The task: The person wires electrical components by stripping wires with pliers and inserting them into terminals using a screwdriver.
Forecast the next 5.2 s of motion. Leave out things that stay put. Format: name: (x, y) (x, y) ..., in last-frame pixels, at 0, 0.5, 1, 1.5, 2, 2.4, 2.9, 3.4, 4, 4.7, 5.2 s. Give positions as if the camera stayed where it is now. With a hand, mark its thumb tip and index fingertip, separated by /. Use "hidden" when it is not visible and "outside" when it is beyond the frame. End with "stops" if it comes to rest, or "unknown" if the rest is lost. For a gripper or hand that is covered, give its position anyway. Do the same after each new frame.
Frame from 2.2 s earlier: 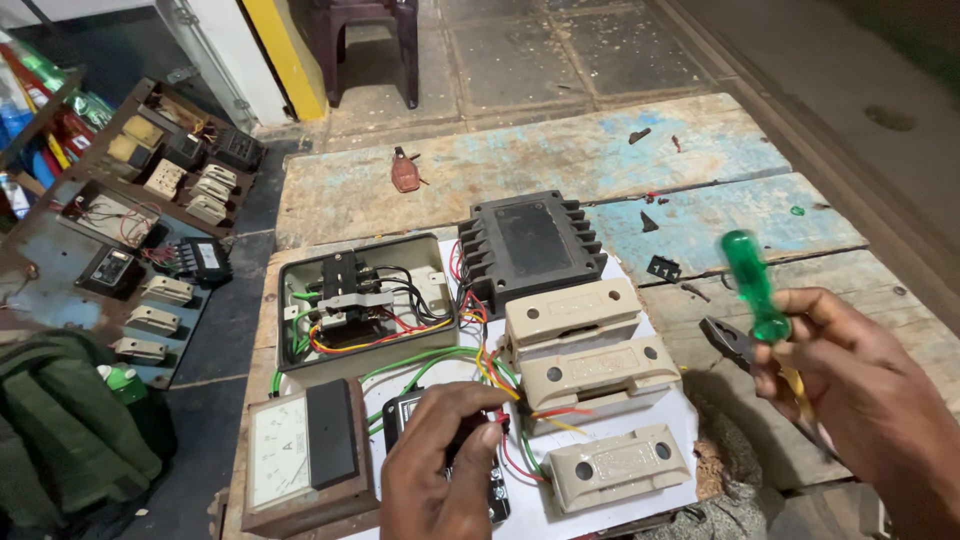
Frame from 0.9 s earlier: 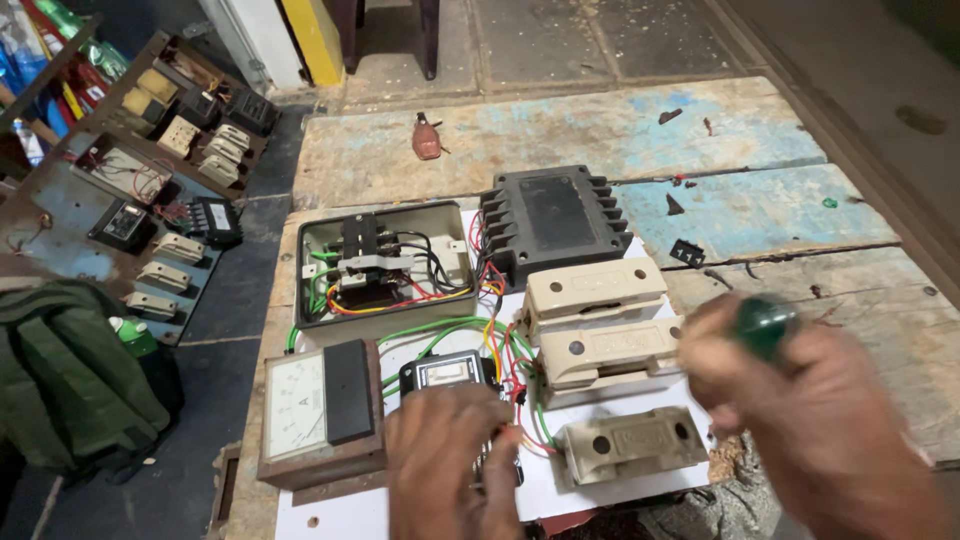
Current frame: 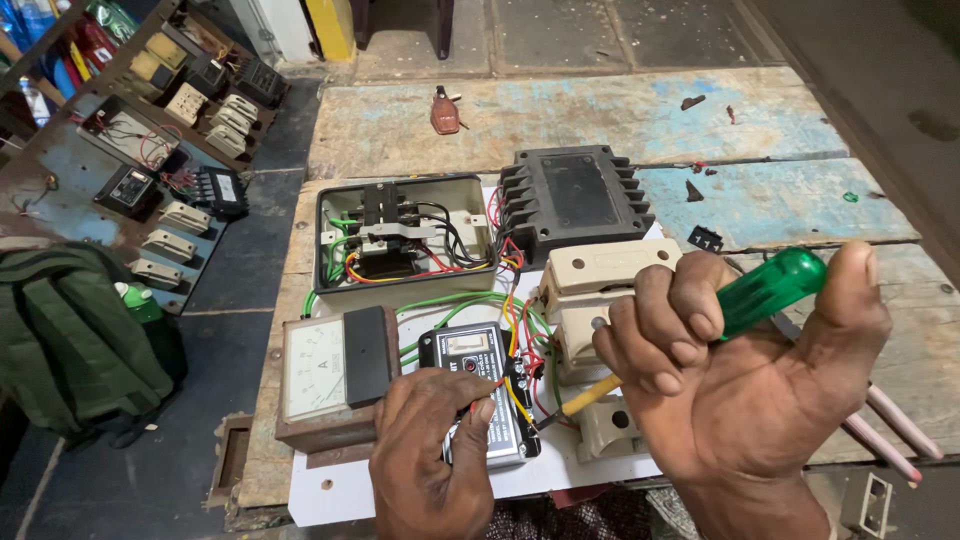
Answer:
green-handled screwdriver: (720, 315) (850, 328) (595, 397) (579, 419) (583, 430) (593, 428) (589, 423) stops
black auto unit module: (474, 386) (478, 387) (470, 378) (476, 359) (475, 359) (468, 357) (474, 396) stops
thin red wire: (513, 390) (529, 387) (538, 406) (533, 388) (537, 405) (539, 418) (536, 405) stops
left hand: (486, 406)/(487, 388) (489, 392)/(490, 367) (517, 393)/(533, 385) (516, 400)/(515, 392) (525, 420)/(526, 410) (530, 435)/(536, 414) (501, 459)/(519, 419) stops
right hand: (875, 255)/(717, 348) (704, 346)/(724, 361) (598, 418)/(533, 351) (601, 444)/(544, 372) (597, 448)/(554, 402) (597, 435)/(557, 405) (611, 446)/(563, 407) (593, 447)/(560, 412) stops

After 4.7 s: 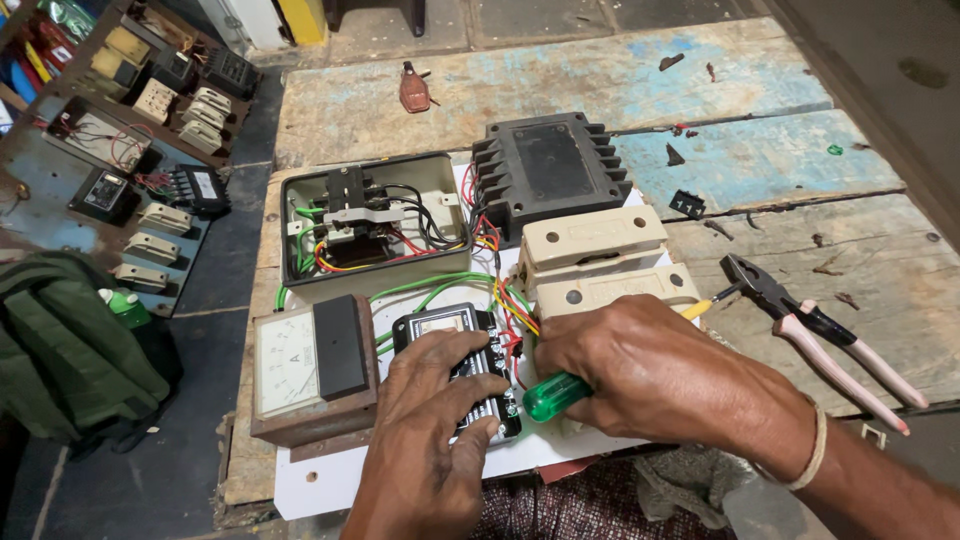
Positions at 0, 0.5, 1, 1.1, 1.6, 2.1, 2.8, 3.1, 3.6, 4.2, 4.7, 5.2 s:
left hand: (486, 429)/(498, 390) (486, 432)/(501, 395) (500, 457)/(505, 395) (507, 451)/(501, 385) (521, 443)/(494, 369) (520, 444)/(493, 371) (522, 439)/(485, 371) (518, 433)/(478, 371) (520, 430)/(479, 375) (522, 427)/(479, 371) (518, 423)/(478, 371) (525, 417)/(477, 371)

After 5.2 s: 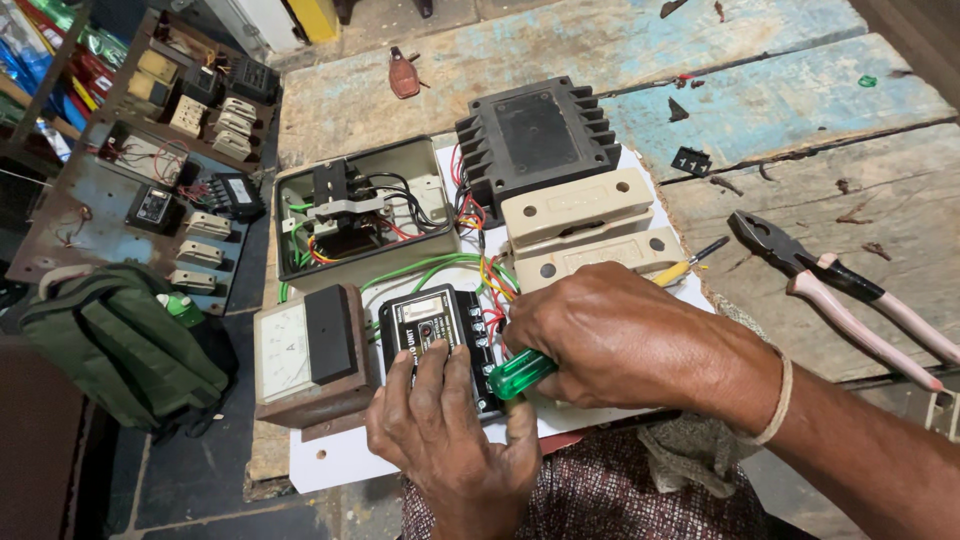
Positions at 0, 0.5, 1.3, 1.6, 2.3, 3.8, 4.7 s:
green-handled screwdriver: (530, 369) (532, 370) (533, 366) (534, 366) (534, 367) (722, 334) (373, 406)
thin red wire: (498, 348) (500, 347) (502, 346) (501, 346) (502, 348) (524, 362) (503, 347)
left hand: (511, 393)/(457, 351) (511, 396)/(460, 350) (509, 393)/(458, 350) (504, 402)/(457, 350) (507, 401)/(459, 351) (516, 393)/(447, 344) (392, 454)/(380, 438)
right hand: (546, 394)/(526, 358) (551, 392)/(526, 362) (557, 391)/(524, 357) (555, 390)/(520, 358) (555, 389)/(528, 358) (863, 281)/(760, 340) (530, 386)/(503, 356)

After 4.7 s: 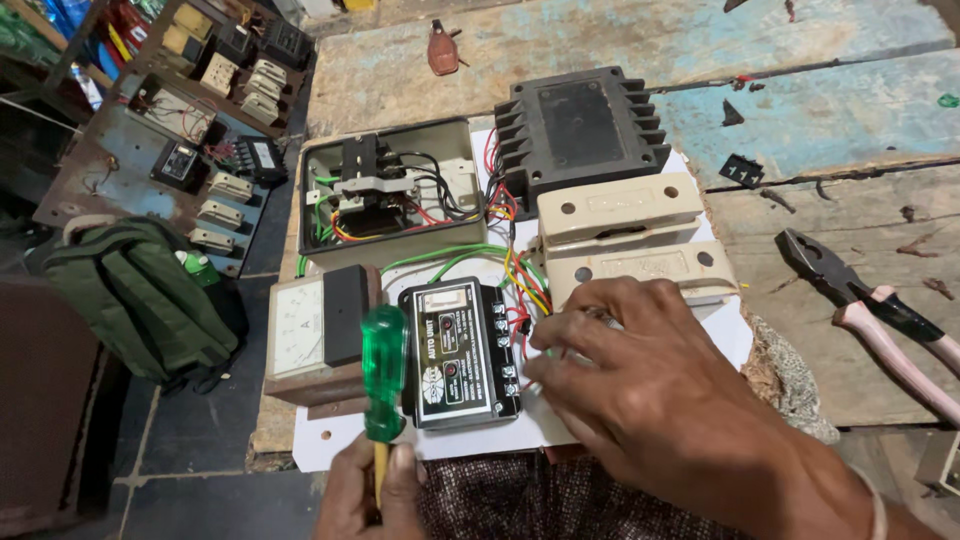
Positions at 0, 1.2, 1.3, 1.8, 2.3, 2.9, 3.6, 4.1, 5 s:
green-handled screwdriver: (384, 397) (370, 376) (369, 376) (374, 375) (374, 375) (374, 374) (379, 374) stops
left hand: (400, 450)/(388, 430) (396, 431)/(392, 417) (397, 431)/(392, 417) (398, 430)/(393, 418) (399, 430)/(394, 418) (398, 430)/(395, 416) (401, 431)/(393, 414) stops
right hand: (553, 402)/(526, 366) (542, 398)/(546, 379) stops

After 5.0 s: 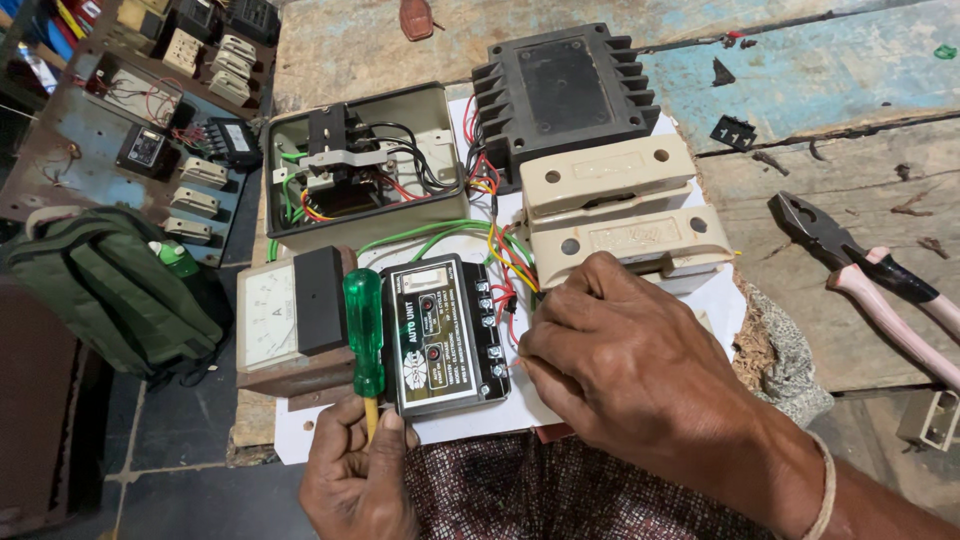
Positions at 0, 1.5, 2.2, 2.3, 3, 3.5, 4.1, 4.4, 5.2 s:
green-handled screwdriver: (366, 357) (371, 358) (376, 357) (378, 357) (407, 377) (589, 260) (589, 246) (593, 246) (592, 264)
thin red wire: (513, 341) (513, 342) (511, 341) (512, 339) (517, 370) (508, 376) stops
left hand: (390, 416)/(377, 394) (392, 419)/(380, 396) (394, 415)/(380, 393) (395, 414)/(384, 394) (415, 445)/(405, 417) (469, 396)/(471, 341) (404, 410)/(403, 373) (409, 409)/(411, 375) (534, 392)/(418, 330)
right hand: (530, 376)/(533, 354) (524, 385)/(534, 365) (526, 387)/(526, 371) (526, 388)/(523, 365) (532, 385)/(518, 347) (595, 306)/(663, 28) (583, 267)/(644, 69) (593, 266)/(650, 69) (595, 289)/(643, 77)

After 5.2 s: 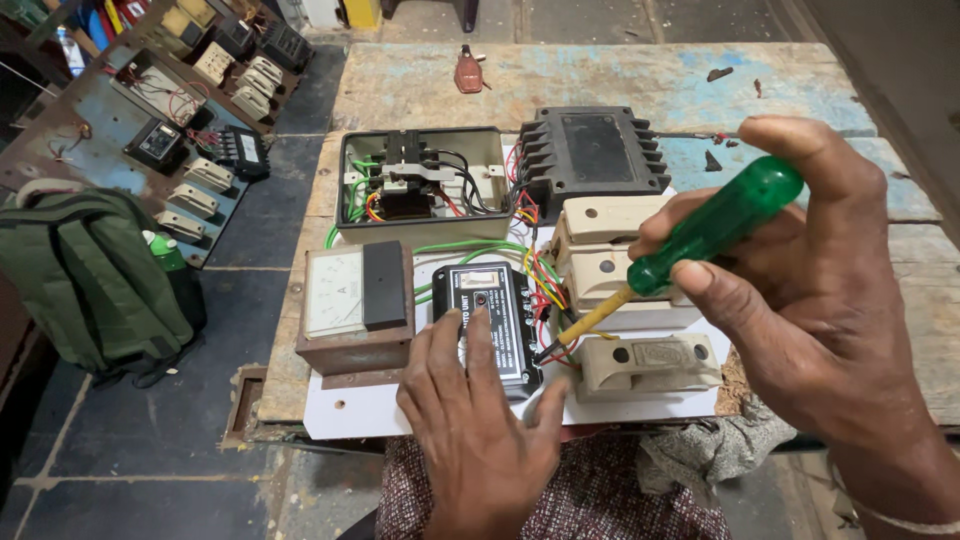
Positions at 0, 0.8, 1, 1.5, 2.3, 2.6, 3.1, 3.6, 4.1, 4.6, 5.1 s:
green-handled screwdriver: (682, 247) (690, 242) (684, 244) (663, 259) (621, 280) (609, 280) (609, 275) (618, 259) (609, 277) (582, 322) (556, 322)
left hand: (560, 385)/(474, 315) (555, 373)/(477, 310) (551, 374)/(478, 309) (548, 376)/(475, 311) (552, 367)/(475, 311) (552, 368)/(476, 312) (554, 374)/(473, 313) (552, 380)/(475, 315) (542, 395)/(476, 319) (526, 403)/(473, 328) (525, 400)/(474, 330)
right hand: (676, 269)/(744, 132) (676, 256)/(743, 122) (669, 265)/(739, 134) (623, 293)/(683, 149) (610, 310)/(611, 174) (600, 319)/(595, 190) (585, 309)/(587, 180) (572, 271)/(585, 178) (635, 234)/(601, 234) (682, 171)/(613, 261) (611, 156)/(592, 252)

